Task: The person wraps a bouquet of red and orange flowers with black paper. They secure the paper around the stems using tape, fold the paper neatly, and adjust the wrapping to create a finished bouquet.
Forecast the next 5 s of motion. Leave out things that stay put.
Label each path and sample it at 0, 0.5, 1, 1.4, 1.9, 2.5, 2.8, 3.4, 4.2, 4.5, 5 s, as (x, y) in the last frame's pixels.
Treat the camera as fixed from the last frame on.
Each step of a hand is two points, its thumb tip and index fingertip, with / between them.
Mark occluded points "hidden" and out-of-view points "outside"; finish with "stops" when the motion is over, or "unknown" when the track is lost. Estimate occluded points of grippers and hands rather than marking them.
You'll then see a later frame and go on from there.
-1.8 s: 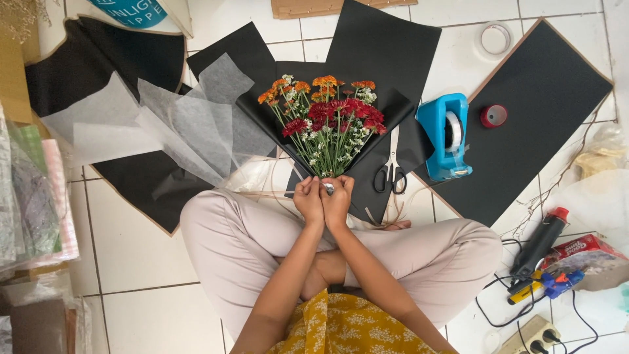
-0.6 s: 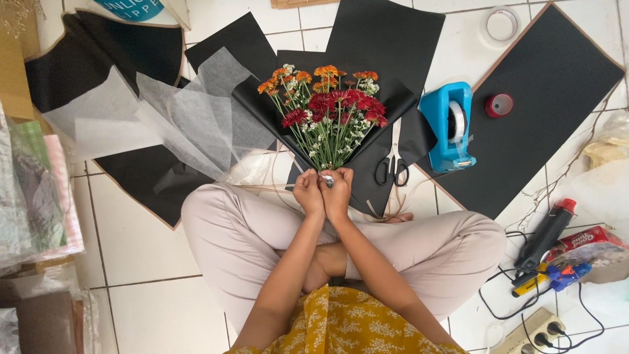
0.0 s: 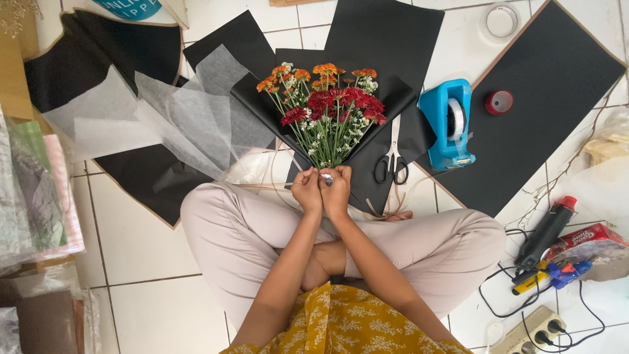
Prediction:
right hand: (320, 178)/(322, 172) (321, 178)/(322, 173) (321, 180)/(322, 173) (322, 180)/(323, 173) (330, 179)/(328, 171) (332, 175)/(337, 167) (331, 176)/(339, 169) (326, 174)/(332, 164) stops

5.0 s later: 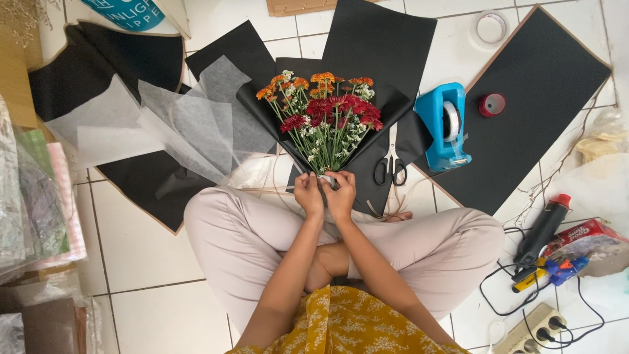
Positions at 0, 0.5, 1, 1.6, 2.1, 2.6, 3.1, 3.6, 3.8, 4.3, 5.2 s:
right hand: (322, 181)/(327, 172) (321, 181)/(326, 173) (324, 181)/(327, 172) (324, 180)/(327, 171) (325, 181)/(329, 171) (324, 180)/(327, 170) (323, 179)/(326, 170) (332, 177)/(334, 166) (340, 167)/(337, 163) (330, 178)/(330, 173) (373, 200)/(373, 205)

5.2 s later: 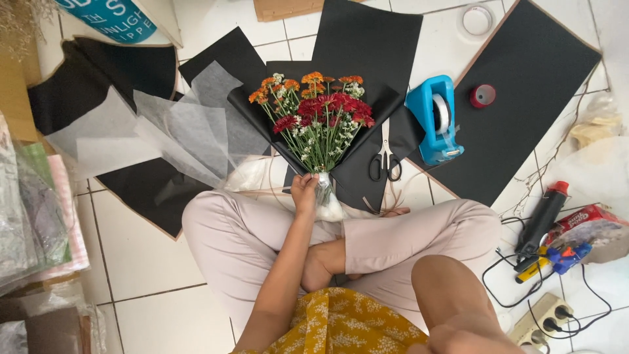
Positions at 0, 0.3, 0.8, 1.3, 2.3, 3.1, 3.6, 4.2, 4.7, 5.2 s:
left hand: (317, 174)/(306, 178) (316, 176)/(305, 179) (315, 177)/(302, 179) (303, 180)/(300, 180) (307, 179)/(305, 176) (306, 178)/(303, 180) (310, 179)/(306, 176) (310, 177)/(305, 175) (317, 180)/(310, 175) (318, 178)/(305, 175)
right hand: (368, 202)/(368, 207) (359, 180)/(357, 181) (352, 162)/(347, 157) (326, 181)/(331, 179) stops

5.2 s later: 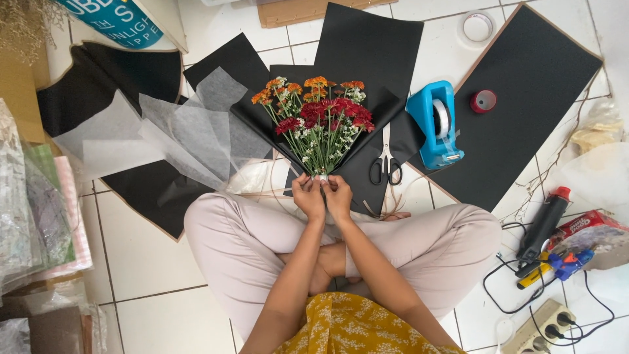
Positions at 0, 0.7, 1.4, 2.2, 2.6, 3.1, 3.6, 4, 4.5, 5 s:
piece of clear tape: hidden hidden hidden hidden hidden hidden (457, 163) (455, 162) (419, 180) (301, 176)
right hand: (322, 180)/(326, 176) (320, 182)/(325, 174) (321, 183)/(323, 172) (323, 184)/(323, 172) (323, 185)/(323, 172) (455, 160)/(466, 155) (467, 164)/(466, 163) (459, 166)/(462, 164) (433, 183)/(429, 180) (303, 170)/(301, 171)

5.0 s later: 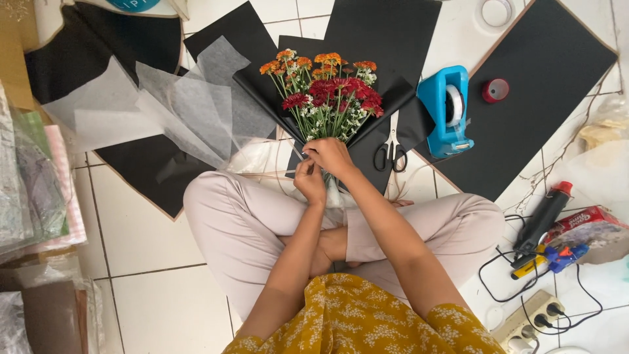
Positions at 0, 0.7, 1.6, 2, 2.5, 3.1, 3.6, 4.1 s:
piece of clear tape: hidden hidden hidden hidden hidden hidden (473, 161) (457, 155)
right hand: (307, 150)/(304, 150) (314, 157)/(314, 159) (325, 161)/(328, 160) (326, 162)/(332, 162) (328, 164)/(337, 170) (475, 137)/(477, 138) (474, 168)/(479, 161) (460, 167)/(458, 168)

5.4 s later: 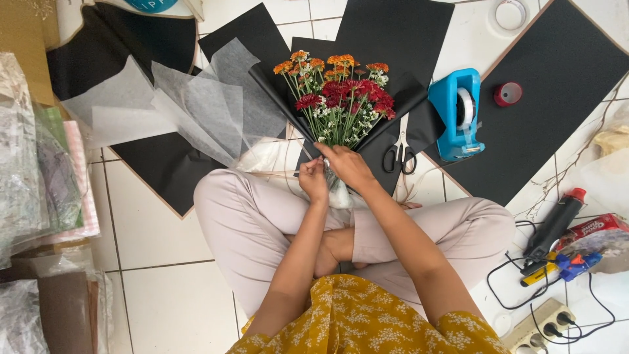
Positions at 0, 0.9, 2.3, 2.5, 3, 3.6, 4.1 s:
black wrapping paper sheet: (395, 99) (397, 100) (398, 99) (401, 99) (402, 101) (402, 107) (409, 93)
left hand: (320, 160)/(317, 160) (324, 161)/(312, 155) (329, 160)/(320, 152) (333, 159)/(317, 150) (333, 163)/(312, 148) (334, 164)/(316, 147) (331, 169)/(306, 143)
right hand: (332, 160)/(317, 144) (334, 173)/(336, 166) (339, 172)/(335, 164) (339, 167)/(339, 160) (338, 177)/(336, 169) (340, 178)/(336, 170) (340, 179)/(346, 174)

